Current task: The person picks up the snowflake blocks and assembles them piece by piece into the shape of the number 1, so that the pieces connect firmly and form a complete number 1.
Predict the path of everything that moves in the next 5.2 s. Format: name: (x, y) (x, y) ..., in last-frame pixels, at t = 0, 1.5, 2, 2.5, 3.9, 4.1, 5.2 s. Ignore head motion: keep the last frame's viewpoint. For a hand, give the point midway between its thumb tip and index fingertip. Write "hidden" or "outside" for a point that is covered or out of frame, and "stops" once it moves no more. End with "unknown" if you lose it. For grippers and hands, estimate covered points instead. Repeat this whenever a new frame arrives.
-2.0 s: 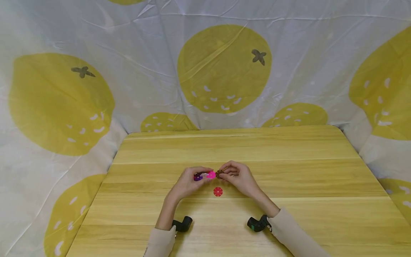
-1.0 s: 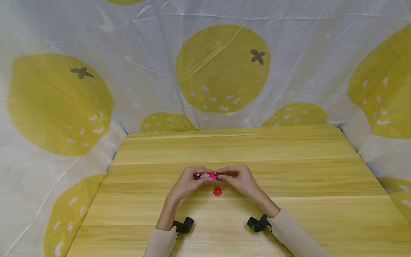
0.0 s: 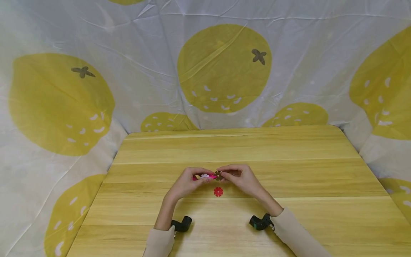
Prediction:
white snowflake block: hidden (231, 173) (230, 173) (230, 175) (222, 174) (222, 174) (220, 176)
right hand: (216, 173) (226, 168) (227, 171) (226, 176) (218, 173) stops

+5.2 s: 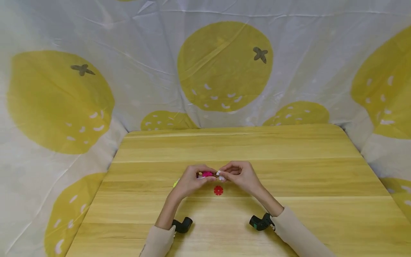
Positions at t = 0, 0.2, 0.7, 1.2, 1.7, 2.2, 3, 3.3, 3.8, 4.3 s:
brown snowflake block: (215, 173) (215, 174) (213, 175) (213, 175) (208, 174) (205, 175) stops
white snowflake block: (220, 176) (221, 175) (220, 175) (219, 174) (215, 173) (211, 174) (213, 177) stops
red snowflake block: (218, 190) (218, 190) (218, 190) (218, 190) (218, 190) (218, 190) (219, 190) (220, 191) (223, 181) (223, 177)
right hand: (215, 173) (217, 173) (217, 173) (217, 172) (218, 172) (218, 185) (216, 191) (217, 192) (221, 178) (219, 177)

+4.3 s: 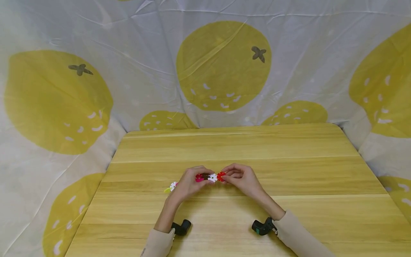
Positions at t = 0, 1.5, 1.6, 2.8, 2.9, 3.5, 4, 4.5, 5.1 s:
multicolored chain of snowflake blocks: (197, 179) (201, 179) (201, 178) (199, 173) (201, 172) (213, 179) (216, 177) (217, 174) (217, 168)
brown snowflake block: (205, 177) (209, 177) (209, 177) (213, 169) (214, 169) (222, 168) (222, 164) (220, 159) (215, 154)
white snowflake block: (213, 178) (216, 178) (216, 178) (219, 168) (221, 167) (228, 164) (227, 159) (223, 152) (216, 147)
red snowflake block: (222, 176) (223, 178) (223, 177) (226, 167) (228, 165) (233, 160) (231, 153) (226, 147) (217, 141)
left hand: (211, 180) (216, 180) (215, 180) (211, 171) (210, 171) (213, 175) (213, 171) (213, 163) (210, 158)
right hand: (218, 176) (216, 176) (216, 176) (222, 163) (224, 162) (231, 157) (232, 153) (220, 168) (215, 172)

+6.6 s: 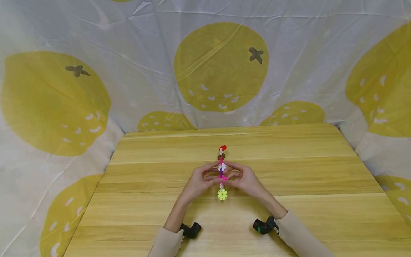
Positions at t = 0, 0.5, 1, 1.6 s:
left hand: (217, 172) (221, 180) stops

